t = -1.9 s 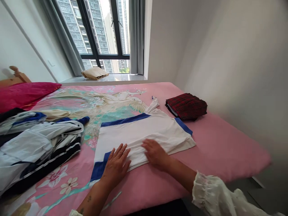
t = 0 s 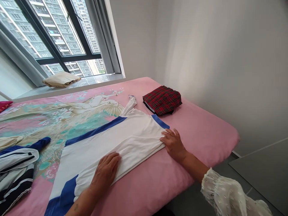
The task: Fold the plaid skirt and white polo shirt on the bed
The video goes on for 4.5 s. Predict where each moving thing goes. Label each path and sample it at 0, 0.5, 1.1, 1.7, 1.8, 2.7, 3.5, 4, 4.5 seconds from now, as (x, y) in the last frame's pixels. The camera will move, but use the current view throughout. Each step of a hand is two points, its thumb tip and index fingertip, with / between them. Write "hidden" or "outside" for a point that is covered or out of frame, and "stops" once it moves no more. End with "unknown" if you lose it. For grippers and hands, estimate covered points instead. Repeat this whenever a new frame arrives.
white shirt with blue trim: (112, 146) (111, 148) (111, 150) (114, 149) (114, 149) (112, 158) (114, 188) (116, 180) (107, 183)
left hand: (116, 163)/(120, 158) (101, 178)/(107, 165) (94, 188)/(97, 172) (97, 185)/(92, 168) (86, 196)/(80, 177) outside/(67, 207) outside/(94, 215) outside outside/(86, 200)
right hand: (166, 141)/(160, 139) (122, 173)/(119, 157) (134, 162)/(129, 151) (125, 160)/(125, 147) (137, 154)/(135, 142) (168, 150)/(157, 148) outside/(113, 200) (124, 210)/(120, 190) (107, 213)/(108, 187)

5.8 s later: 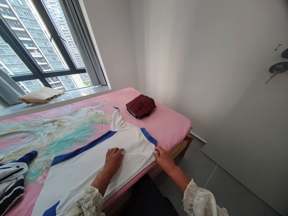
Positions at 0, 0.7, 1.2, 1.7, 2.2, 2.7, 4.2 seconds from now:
white shirt with blue trim: (101, 161) (104, 170) (103, 173) (102, 171) (104, 170) (101, 171) (106, 168)
left hand: (120, 155)/(124, 151) (76, 214)/(74, 195) outside/(70, 207) outside outside/(68, 213) (80, 207)/(86, 190) (71, 214)/(74, 195)
right hand: (156, 153)/(154, 150) (129, 170)/(127, 158) (119, 184)/(114, 168) (130, 182)/(123, 178) (136, 171)/(127, 169) (108, 187)/(104, 177) (113, 182)/(107, 171)

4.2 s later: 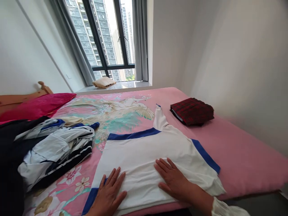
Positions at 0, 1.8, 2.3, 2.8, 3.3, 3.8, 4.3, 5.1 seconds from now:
white shirt with blue trim: (152, 162) (143, 151) (148, 168) (150, 172) (156, 177) (155, 173) (152, 177) (159, 173)
left hand: (121, 187)/(123, 171) (113, 137)/(114, 136) (106, 158)/(110, 158) (103, 165)/(108, 164) (103, 175)/(108, 174) (103, 176)/(107, 173) (96, 171)/(99, 168) (109, 154)/(106, 148)
right hand: (160, 182)/(154, 166) (163, 104)/(164, 107) (193, 140)/(192, 138) unknown

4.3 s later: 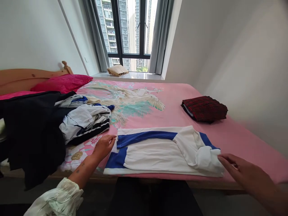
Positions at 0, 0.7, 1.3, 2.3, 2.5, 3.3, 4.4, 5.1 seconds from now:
white shirt with blue trim: (163, 151) (168, 151) (166, 150) (167, 150) (168, 150) (169, 152) (167, 151) (165, 150)
left hand: (116, 140)/(117, 138) (125, 130)/(122, 126) (127, 138)/(126, 132) (122, 143)/(124, 142) (124, 140)/(125, 140) (113, 153)/(117, 150) (118, 152)/(119, 149) (118, 150)/(119, 147)
right hand: (213, 158)/(212, 157) (132, 159)/(131, 149) (132, 148)/(134, 140) (136, 138)/(139, 137) (141, 138)/(144, 135) (149, 143)/(149, 143) (135, 141)/(133, 143) (136, 155)/(135, 156)

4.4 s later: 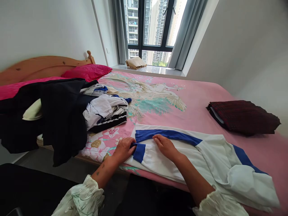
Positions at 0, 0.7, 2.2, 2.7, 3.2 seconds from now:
white shirt with blue trim: (193, 158) (190, 157) (192, 155) (189, 150) (183, 156)
left hand: (134, 147)/(136, 144) (135, 144)/(136, 141) (141, 132)/(143, 132) (138, 132)/(142, 130) (140, 137)/(141, 135)
right hand: (154, 139)/(151, 140) (153, 154)/(152, 155) (163, 143)/(157, 140) (138, 135)/(137, 131) (170, 138)/(172, 141)

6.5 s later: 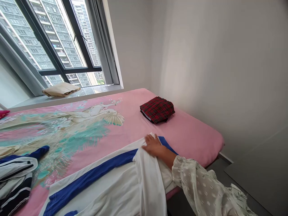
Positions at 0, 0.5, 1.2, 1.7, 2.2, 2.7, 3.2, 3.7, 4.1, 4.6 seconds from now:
white shirt with blue trim: (117, 181) (115, 190) (116, 206) (112, 205) (113, 208) (113, 201) (112, 204) (113, 200) (112, 195) (110, 192)
right hand: (142, 145)/(144, 137) (156, 156)/(150, 155) outside outside (167, 199)/(162, 191) (129, 174)/(130, 164) (172, 214)/(167, 215) (174, 202)/(169, 207) (170, 191)/(172, 200) (154, 151)/(157, 155)

